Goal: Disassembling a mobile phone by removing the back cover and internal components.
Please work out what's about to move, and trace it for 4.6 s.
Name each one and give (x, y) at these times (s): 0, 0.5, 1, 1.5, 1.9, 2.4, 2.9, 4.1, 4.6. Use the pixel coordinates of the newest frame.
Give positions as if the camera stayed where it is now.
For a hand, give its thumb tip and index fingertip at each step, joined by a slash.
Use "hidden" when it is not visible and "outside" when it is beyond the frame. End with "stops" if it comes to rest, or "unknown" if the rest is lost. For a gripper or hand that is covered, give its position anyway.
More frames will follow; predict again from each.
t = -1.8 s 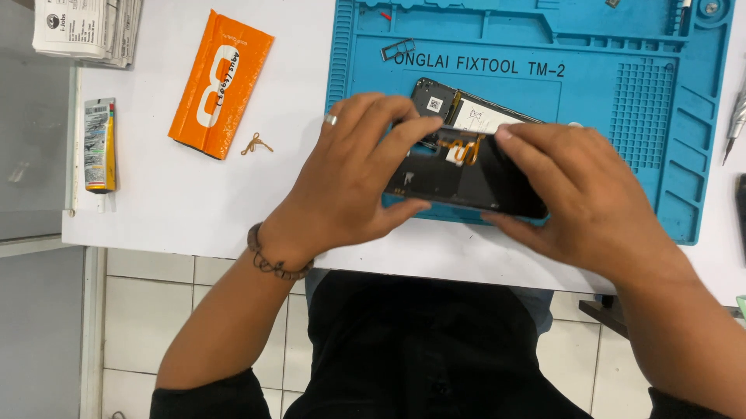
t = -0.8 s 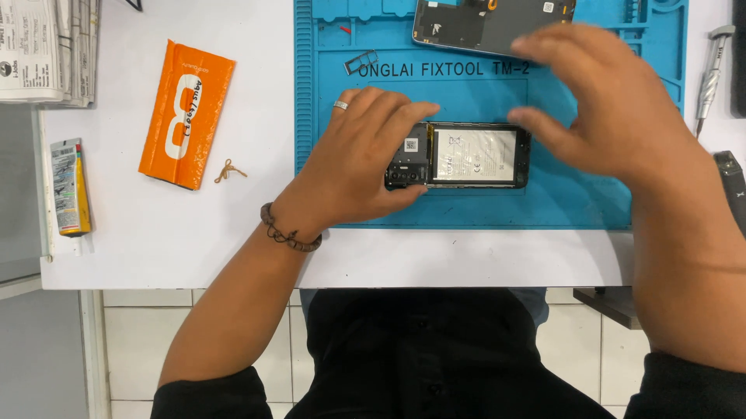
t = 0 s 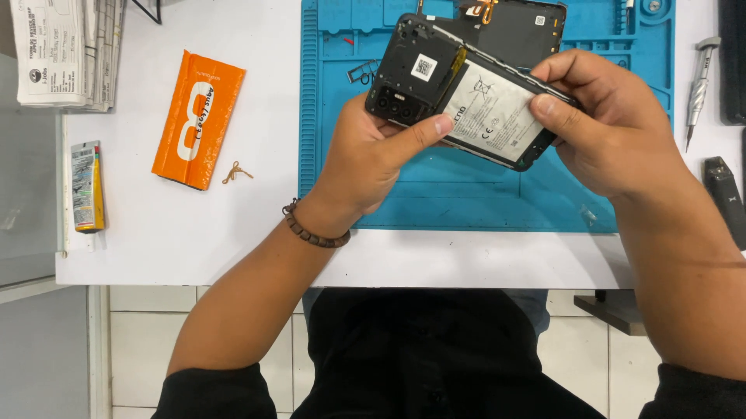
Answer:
opened phone with exposed battery: (469, 95) (467, 105) (477, 116) (484, 125) (469, 160) (466, 167) (471, 169) (480, 169) (468, 160)
tiny silver phone part: hidden hidden hidden (367, 171) (369, 175) (383, 140) hidden hidden hidden
left hand: (450, 122)/(455, 93) (450, 129)/(447, 98) (452, 148)/(449, 115) (360, 92)/(369, 75) (367, 178)/(365, 168) (373, 141)/(370, 150) outside (423, 134)/(432, 78) (423, 208)/(438, 116)
right hand: (538, 104)/(531, 87) (529, 113)/(518, 112) (535, 113)/(520, 93) (502, 177)/(503, 81) (494, 203)/(474, 123) (486, 209)/(470, 133) (483, 213)/(471, 134) (645, 2)/outside unknown

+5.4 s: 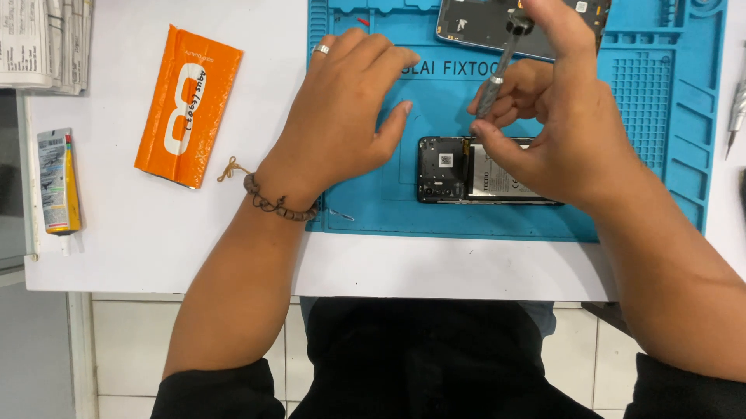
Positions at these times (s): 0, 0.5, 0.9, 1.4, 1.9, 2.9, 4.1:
silver precision screwdriver: (497, 77) (480, 123) (480, 137) (470, 164) (468, 164) (484, 155) (478, 164)
left hand: (410, 107)/(418, 68) (419, 102)/(415, 75) (418, 103)/(414, 76) (419, 106)/(413, 80) (422, 108)/(415, 82) (414, 115)/(419, 84) (474, 57)/outside
right hand: (479, 129)/(529, 6) (462, 158)/(503, 86) (464, 168)/(476, 99) (440, 169)/(472, 147) (466, 168)/(467, 149) (468, 156)/(487, 139) (451, 175)/(480, 148)

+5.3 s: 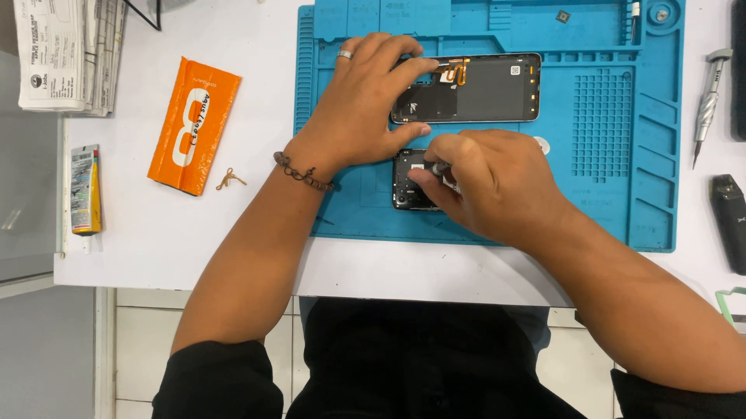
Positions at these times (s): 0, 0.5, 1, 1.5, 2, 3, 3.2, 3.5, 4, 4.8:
phone back cover with orange flex cable: (464, 88) (450, 91) (473, 103) stops
silver precision screwdriver: (439, 169) (451, 162) (484, 136) (596, 51) (606, 57) hidden hidden hidden hidden hidden
small piece of white tape: (448, 77) (445, 75) (447, 75) (447, 75) (447, 75) (472, 73) (477, 72) stops
left hand: (427, 133)/(434, 68) (393, 115)/(391, 79) (401, 147)/(413, 131) (440, 108)/(437, 110) (431, 81)/(432, 61) (463, 48)/(457, 58) (477, 61)/(471, 67) (480, 79)/(494, 48) (487, 78)/(472, 82) (472, 72)/(471, 85)
right hand: (412, 175)/(434, 157) (427, 169)/(447, 150) (458, 144)/(491, 119) (587, 41)/(599, 31) (587, 85)/(604, 36) (497, 83)/(490, 51) (501, 76)/(481, 54) (499, 63)/(489, 55) (496, 70)/(492, 64) (492, 65)/(499, 60)

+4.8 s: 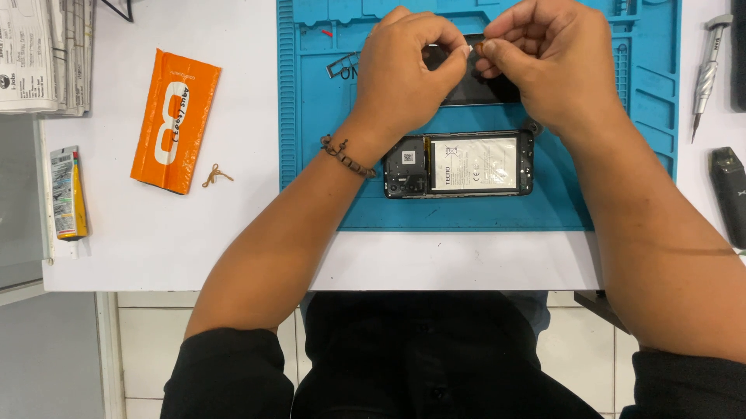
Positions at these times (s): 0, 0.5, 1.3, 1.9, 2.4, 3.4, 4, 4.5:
left hand: (461, 51)/(460, 66) (457, 54)/(456, 66) (458, 53)/(460, 68) (449, 46)/(446, 71) (451, 41)/(437, 63) (455, 44)/(443, 71) (448, 43)/(434, 63) outside/(332, 39)
right hand: (482, 43)/(489, 37) (484, 62)/(465, 35) (485, 62)/(480, 60) (478, 61)/(477, 61) (478, 59)/(476, 58) (459, 63)/(472, 63) (482, 55)/(483, 62) (483, 63)/(482, 58)

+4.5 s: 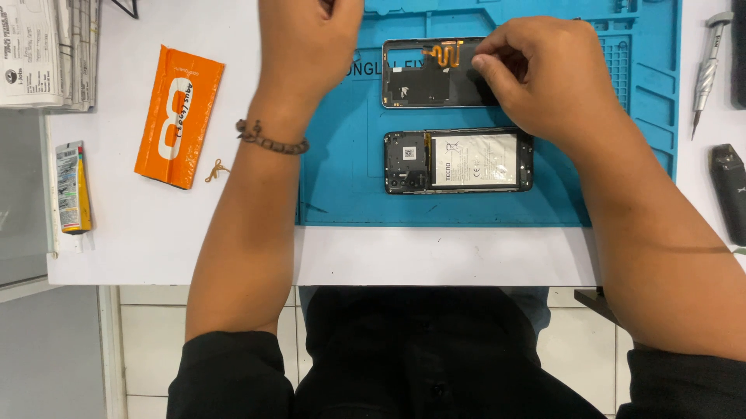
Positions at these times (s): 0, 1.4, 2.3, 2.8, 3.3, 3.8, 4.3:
silver precision screwdriver: hidden hidden hidden (425, 42) (410, 81) (402, 90) (398, 107)
left hand: outside/(332, 33) (240, 24)/(243, 28) (324, 39)/(327, 26) (343, 61)/(346, 63) (345, 65)/(347, 69) (341, 62)/(340, 72) (344, 64)/(342, 74)
right hand: (483, 58)/(481, 53) (503, 33)/(510, 22) unknown

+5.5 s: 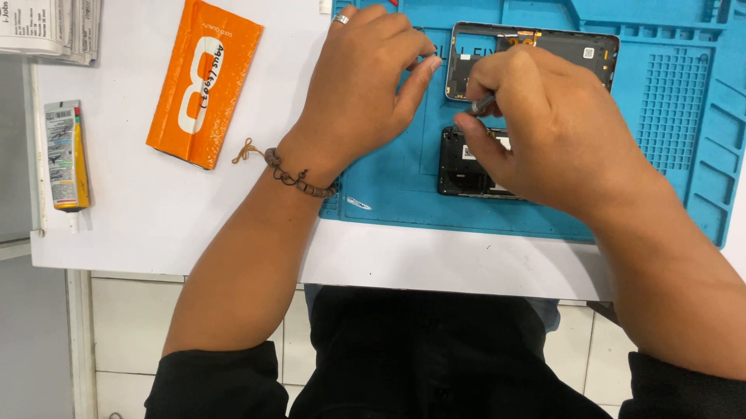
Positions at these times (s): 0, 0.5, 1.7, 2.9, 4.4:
silver precision screwdriver: (483, 106) (523, 85) (526, 106) (496, 114) (512, 131)
left hand: (435, 59)/(425, 65) (450, 104)/(456, 85) (453, 62)/(450, 70) (459, 75)/(450, 79) (469, 69)/(466, 66)
right hand: (466, 112)/(487, 87) (506, 101)/(543, 61) (508, 114)/(535, 90) (490, 127)/(509, 92) (482, 131)/(516, 119)

